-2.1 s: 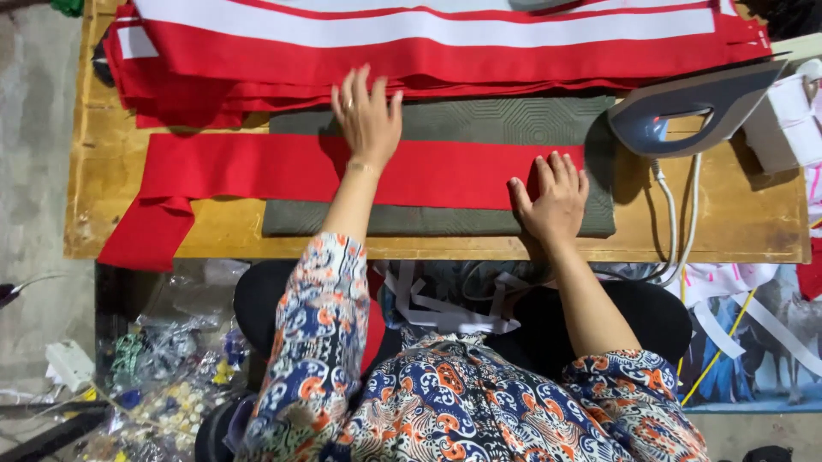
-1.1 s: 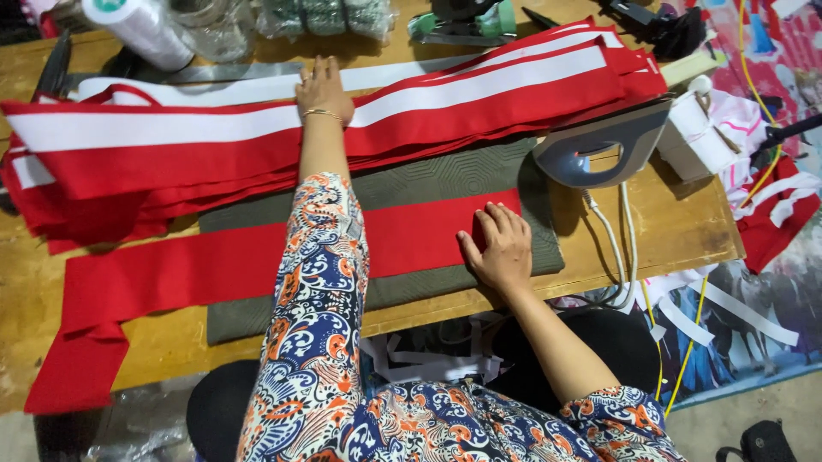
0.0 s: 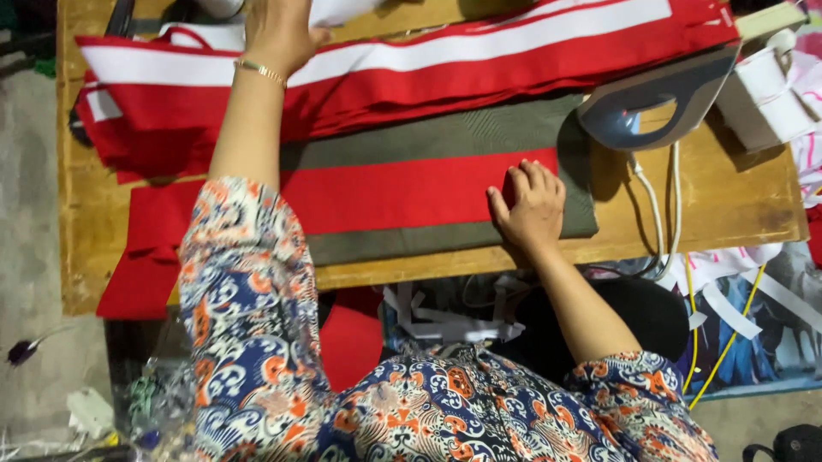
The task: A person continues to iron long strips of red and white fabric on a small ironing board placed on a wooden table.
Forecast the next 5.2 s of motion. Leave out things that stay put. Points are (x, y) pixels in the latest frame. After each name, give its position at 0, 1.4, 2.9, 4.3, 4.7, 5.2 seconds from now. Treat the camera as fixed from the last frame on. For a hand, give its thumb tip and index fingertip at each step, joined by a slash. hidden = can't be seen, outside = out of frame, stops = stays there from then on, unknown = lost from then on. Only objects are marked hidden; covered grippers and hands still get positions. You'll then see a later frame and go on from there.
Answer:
white fabric strip: (329, 12) (422, 247) (281, 237) (276, 187) (282, 201) (277, 201)
left hand: (337, 55)/(319, 11) (397, 245)/(405, 245) (304, 196)/(313, 196) (320, 197)/(307, 203) (325, 206)/(317, 192) (326, 207)/(318, 193)
right hand: (491, 192)/(511, 172) (510, 196)/(487, 170) (510, 187)/(525, 194) (545, 192)/(545, 185) stops

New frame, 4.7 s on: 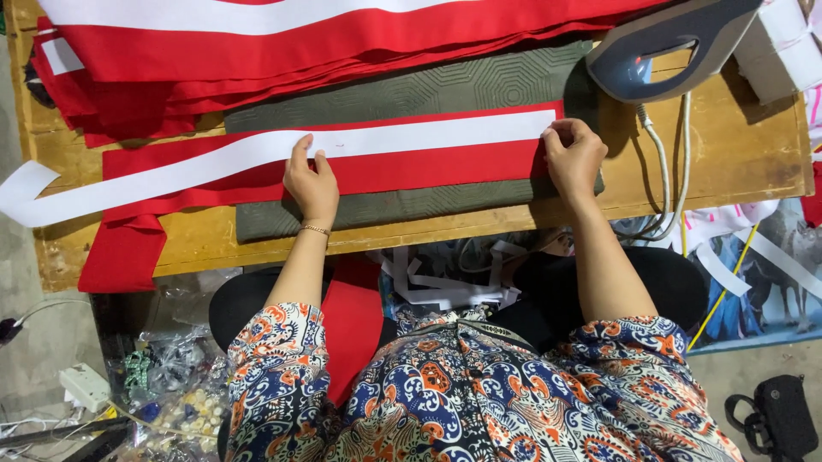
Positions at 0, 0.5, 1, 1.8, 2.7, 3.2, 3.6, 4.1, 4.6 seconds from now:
white fabric strip: (274, 144) (265, 145) (271, 144) (263, 142) (260, 143) (247, 145) (251, 144) (249, 144) (241, 150)
left hand: (318, 153)/(309, 137) (319, 155)/(310, 139) (319, 155)/(311, 139) (324, 154)/(312, 141) (351, 144)/(310, 139) (329, 139)/(302, 133) (351, 138)/(296, 132) stops
right hand: (552, 132)/(553, 126) (549, 133)/(550, 127) (551, 133)/(552, 127) (549, 133)/(550, 127) (542, 125)/(547, 132) (545, 124)/(547, 122) (546, 125)/(549, 120) (548, 126)/(552, 120) (666, 79)/(713, 69)

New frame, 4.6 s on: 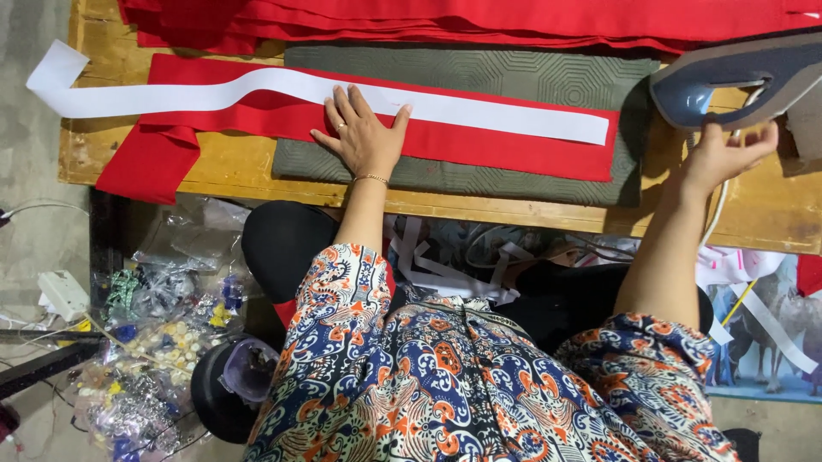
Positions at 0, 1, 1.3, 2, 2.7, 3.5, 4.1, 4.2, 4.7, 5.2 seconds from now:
white fabric strip: (308, 87) (288, 94) stops
blue and white electric iron: (737, 81) (615, 143) (564, 138) (545, 128) (479, 126) (472, 132) (571, 132) (528, 127) (528, 125) (612, 128)
left hand: (410, 105)/(351, 85) (369, 105)/(329, 87) (334, 104)/(291, 92) (336, 102)/(292, 92) (333, 104)/(293, 93) (339, 101)/(293, 93) (340, 100)/(292, 92) (339, 101)/(296, 90) stops
right hand: (718, 126)/(767, 127) (591, 136)/(634, 120) (534, 131)/(583, 114) (511, 106)/(556, 106) (441, 112)/(484, 105) (436, 115)/(480, 108) (544, 120)/(590, 110) (497, 117)/(541, 105) (493, 109)/(537, 102) (588, 115)/(638, 107)

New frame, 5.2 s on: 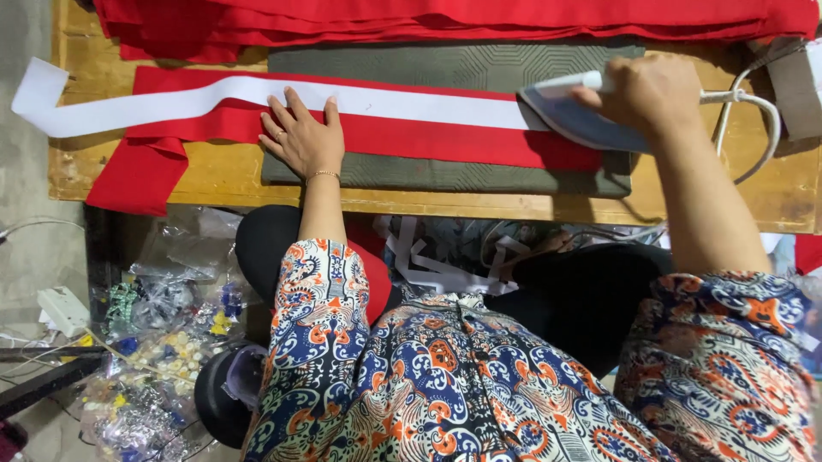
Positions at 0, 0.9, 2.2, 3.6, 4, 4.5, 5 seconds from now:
blue and white electric iron: (598, 109) (562, 118) (398, 108) (506, 117) (394, 108) (573, 124) (513, 121)
left hand: (331, 98)/(287, 89) (326, 103)/(295, 87) (313, 116)/(290, 97) (314, 109)/(290, 96) (309, 115)/(290, 101) (315, 108)/(292, 99) (313, 108)/(291, 99)
right hand: (574, 98)/(624, 87) (533, 104)/(579, 97) (350, 88)/(390, 75) (468, 105)/(513, 92) (347, 98)/(383, 79) (544, 112)/(587, 101) (481, 110)/(522, 97)

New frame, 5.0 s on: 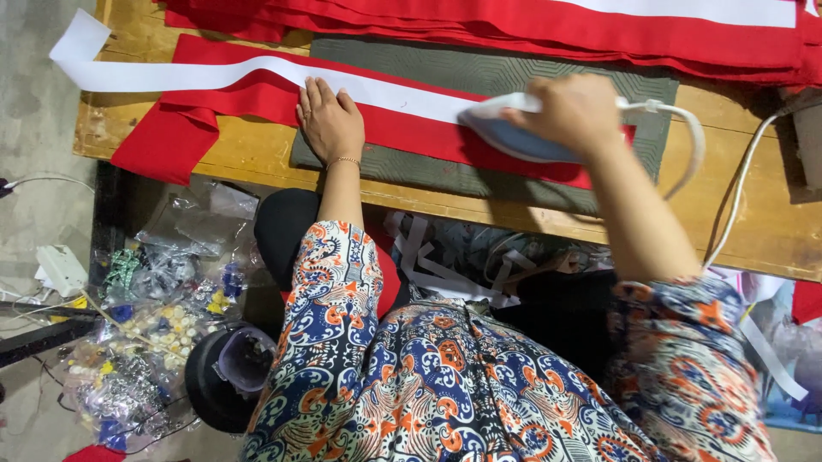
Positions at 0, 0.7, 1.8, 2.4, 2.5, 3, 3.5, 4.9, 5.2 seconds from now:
blue and white electric iron: (534, 126) (581, 135) (426, 107) (649, 158) (644, 152) (456, 102) (510, 120) (483, 102) (497, 109)
right hand: (505, 111)/(546, 104) (552, 118)/(596, 114) (385, 88)/(422, 74) (630, 140)/(676, 133) (624, 138)/(671, 130) (418, 93)/(454, 77) (473, 103)/(514, 99) (441, 83)/(481, 78) (461, 91)/(500, 81)

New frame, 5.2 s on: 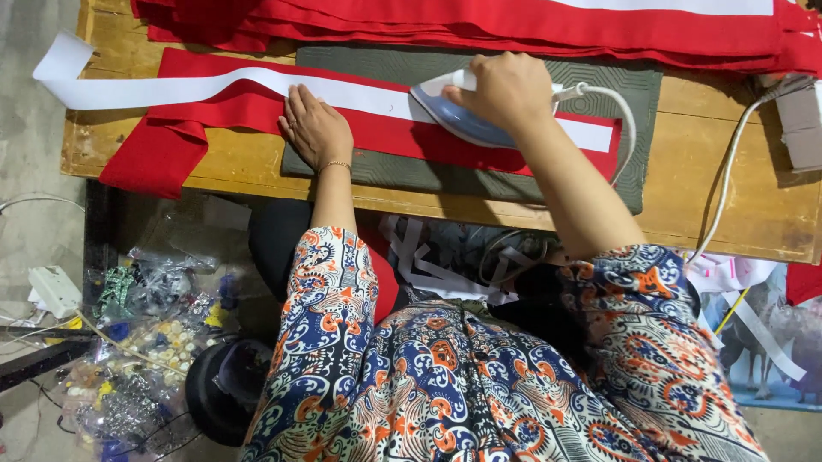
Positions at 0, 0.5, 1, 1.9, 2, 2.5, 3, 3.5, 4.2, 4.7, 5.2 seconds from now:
red fabric strip: (361, 132) (361, 132) (361, 132) (361, 132) (361, 132) (361, 132) (361, 132) (361, 132) (361, 132) (361, 132) (436, 156)
white fabric strip: (290, 85) (290, 85) (290, 85) (290, 85) (290, 85) (290, 85) (290, 85) (290, 85) (290, 85) (290, 85) (376, 107)
blue and white electric iron: (480, 108) (461, 122) (650, 142) (438, 111) (479, 117) (621, 139) (760, 89) (759, 89) (764, 109) stops
left hand: (317, 100)/(300, 85) (316, 101)/(300, 86) (319, 100)/(304, 85) (328, 99)/(300, 91) (331, 99)/(301, 90) (329, 94)/(296, 84) (332, 89)/(295, 77) (325, 91)/(290, 80) (327, 95)/(291, 82) (335, 97)/(299, 77) (406, 122)/(382, 85)
right hand: (444, 92)/(482, 81) (422, 107)/(462, 95) (625, 121)/(672, 113) (400, 93)/(439, 81) (446, 97)/(487, 92) (597, 108)/(640, 110) (737, 120)/(779, 90) (730, 127)/(769, 117) (600, 128)/(590, 122) (565, 125)/(563, 127) (654, 162)/(649, 154)

